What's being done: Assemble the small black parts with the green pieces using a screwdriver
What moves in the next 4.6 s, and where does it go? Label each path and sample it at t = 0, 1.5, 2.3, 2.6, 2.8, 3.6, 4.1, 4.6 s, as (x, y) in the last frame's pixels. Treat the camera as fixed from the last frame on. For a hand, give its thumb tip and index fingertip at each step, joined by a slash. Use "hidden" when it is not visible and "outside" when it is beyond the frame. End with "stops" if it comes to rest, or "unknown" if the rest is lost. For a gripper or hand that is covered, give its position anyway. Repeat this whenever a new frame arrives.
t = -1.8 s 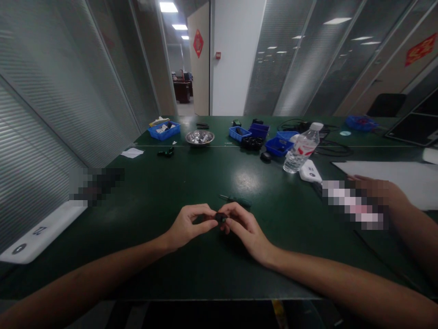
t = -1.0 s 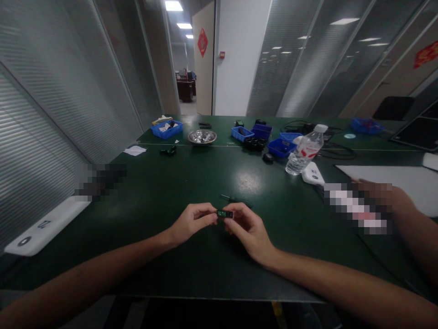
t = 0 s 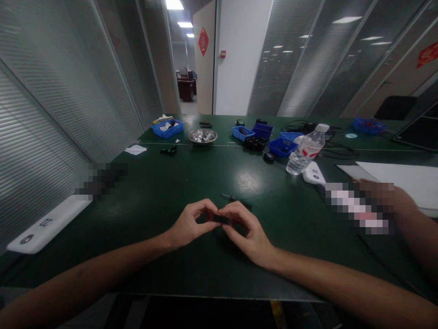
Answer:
small black plastic housing: (222, 219) (216, 213) (214, 215) (212, 214) (212, 213) (214, 215) stops
screwdriver with dark green handle: (238, 201) (237, 199) (240, 182) (234, 213) (233, 213) (229, 216) stops
left hand: (219, 225)/(219, 217) (215, 218)/(220, 212) (211, 218)/(215, 212) (210, 219)/(212, 212) (211, 217)/(214, 212) (213, 218)/(216, 214) stops
right hand: (227, 227)/(220, 214) (235, 212)/(233, 199) (239, 185)/(235, 181) (236, 218)/(232, 211) (233, 220)/(227, 211) (231, 222)/(224, 215) (230, 223)/(225, 216) (229, 223)/(226, 218)

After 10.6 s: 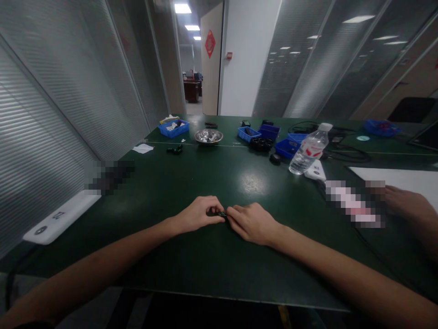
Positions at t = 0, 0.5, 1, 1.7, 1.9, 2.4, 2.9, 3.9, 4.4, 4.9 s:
small black plastic housing: (222, 215) (222, 215) (223, 213) (222, 211) (221, 211) (222, 212) (224, 213) (220, 206) stops
small green piece: hidden hidden hidden (220, 210) (220, 210) hidden hidden (228, 219) hidden hidden
screwdriver with dark green handle: hidden hidden (238, 211) (240, 201) hidden hidden hidden (241, 201) stops
left hand: (225, 222)/(224, 216) (225, 222)/(225, 216) (223, 220)/(226, 210) (222, 217)/(225, 211) (222, 217)/(225, 211) (224, 219)/(226, 214) (225, 220)/(226, 215) (208, 201)/(212, 189) (226, 229)/(234, 222) (222, 220)/(230, 220)
right hand: (229, 220)/(232, 220) (230, 220)/(232, 221) (235, 212)/(235, 210) (238, 203)/(232, 193) (234, 211)/(228, 204) (230, 217)/(222, 213) (231, 215)/(227, 213) (244, 197)/(236, 192) stops

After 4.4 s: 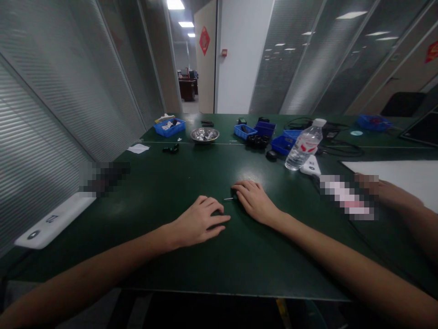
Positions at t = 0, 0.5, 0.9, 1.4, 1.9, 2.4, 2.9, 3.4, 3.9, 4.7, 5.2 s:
small black plastic housing: (215, 204) (215, 204) (216, 204) (198, 181) (141, 166) stops
left hand: (222, 226)/(230, 219) (218, 217)/(225, 217) (213, 207)/(217, 201) (196, 187)/(199, 186) (146, 167)/(145, 166) (143, 159)/(141, 155) (141, 159)/(140, 156) (143, 161)/(141, 159) (143, 164)/(142, 163) (137, 165)/(139, 163) (140, 165)/(139, 164)

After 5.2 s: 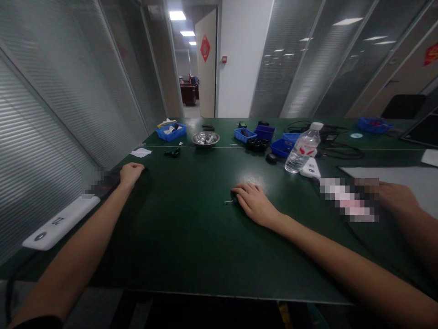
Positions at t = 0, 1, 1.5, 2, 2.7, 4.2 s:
small black plastic housing: (145, 170) (145, 166) (144, 167) (144, 165) (157, 164) (221, 214)
left hand: (143, 168)/(143, 168) (148, 165)/(148, 162) (144, 166)/(143, 163) (146, 166)/(145, 162) (161, 164)/(159, 160) (218, 220)/(221, 210)
right hand: (239, 198)/(232, 192) (239, 197)/(232, 192) (239, 197)/(231, 192) (239, 197)/(232, 192) (239, 196)/(232, 192) (228, 219)/(226, 213)

